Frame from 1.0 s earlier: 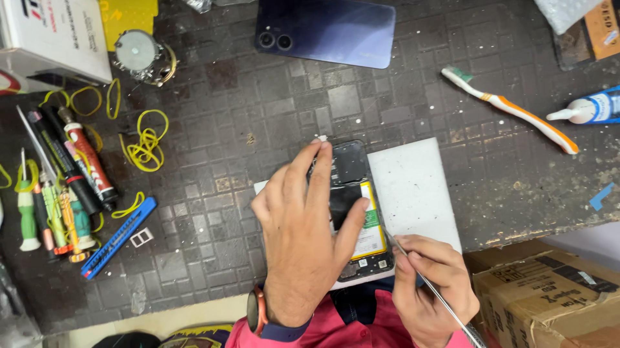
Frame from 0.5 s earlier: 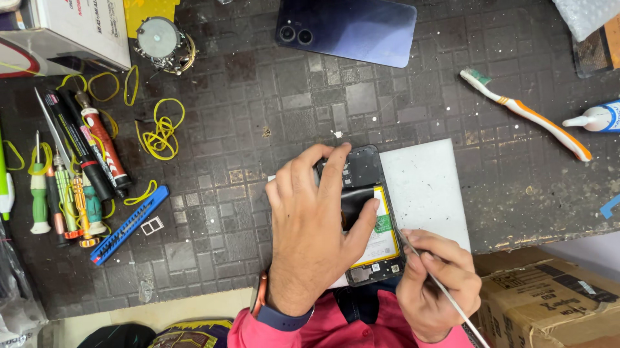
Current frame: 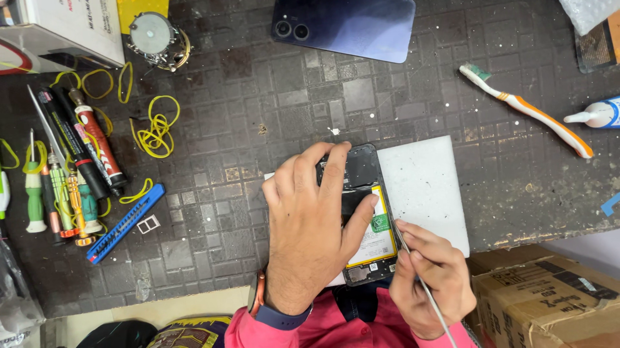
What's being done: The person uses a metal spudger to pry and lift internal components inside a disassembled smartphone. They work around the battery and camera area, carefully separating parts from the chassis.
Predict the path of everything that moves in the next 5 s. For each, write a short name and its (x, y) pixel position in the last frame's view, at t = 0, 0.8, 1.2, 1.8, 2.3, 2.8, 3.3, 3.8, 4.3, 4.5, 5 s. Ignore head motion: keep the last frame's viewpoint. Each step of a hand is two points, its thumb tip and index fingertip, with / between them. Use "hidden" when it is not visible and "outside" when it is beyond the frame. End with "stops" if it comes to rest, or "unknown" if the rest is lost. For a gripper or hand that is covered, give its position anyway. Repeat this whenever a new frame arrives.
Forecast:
metal spudger: (426, 288) (429, 287) (426, 284) (423, 254) (434, 275) (430, 297) (432, 300) (440, 299) (438, 311) (440, 312) (450, 305)
right hand: (403, 245)/(416, 252) (402, 243)/(414, 254) (402, 235)/(412, 248) (396, 214)/(408, 224) (398, 222)/(410, 229) (404, 249)/(415, 261) (402, 253)/(416, 265) (403, 249)/(416, 257) (405, 261)/(418, 271) (408, 260)/(418, 270) (403, 255)/(416, 265)

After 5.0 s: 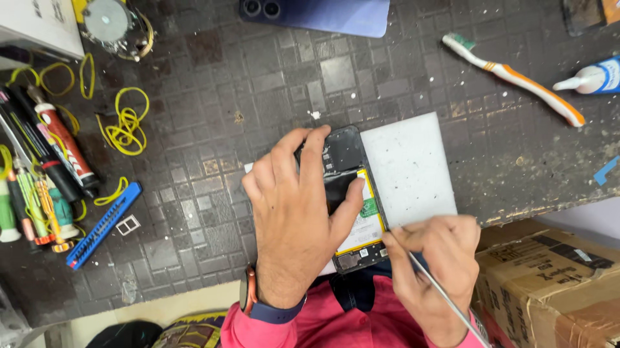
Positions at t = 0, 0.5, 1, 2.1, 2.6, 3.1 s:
metal spudger: (438, 288) (448, 296) (444, 318) (389, 292) (351, 320) (338, 311)
right hand: (390, 241)/(403, 251) (391, 254)/(405, 261) (425, 270)/(421, 255) (396, 255)/(399, 245) (353, 281)/(349, 269) (352, 274)/(344, 261)

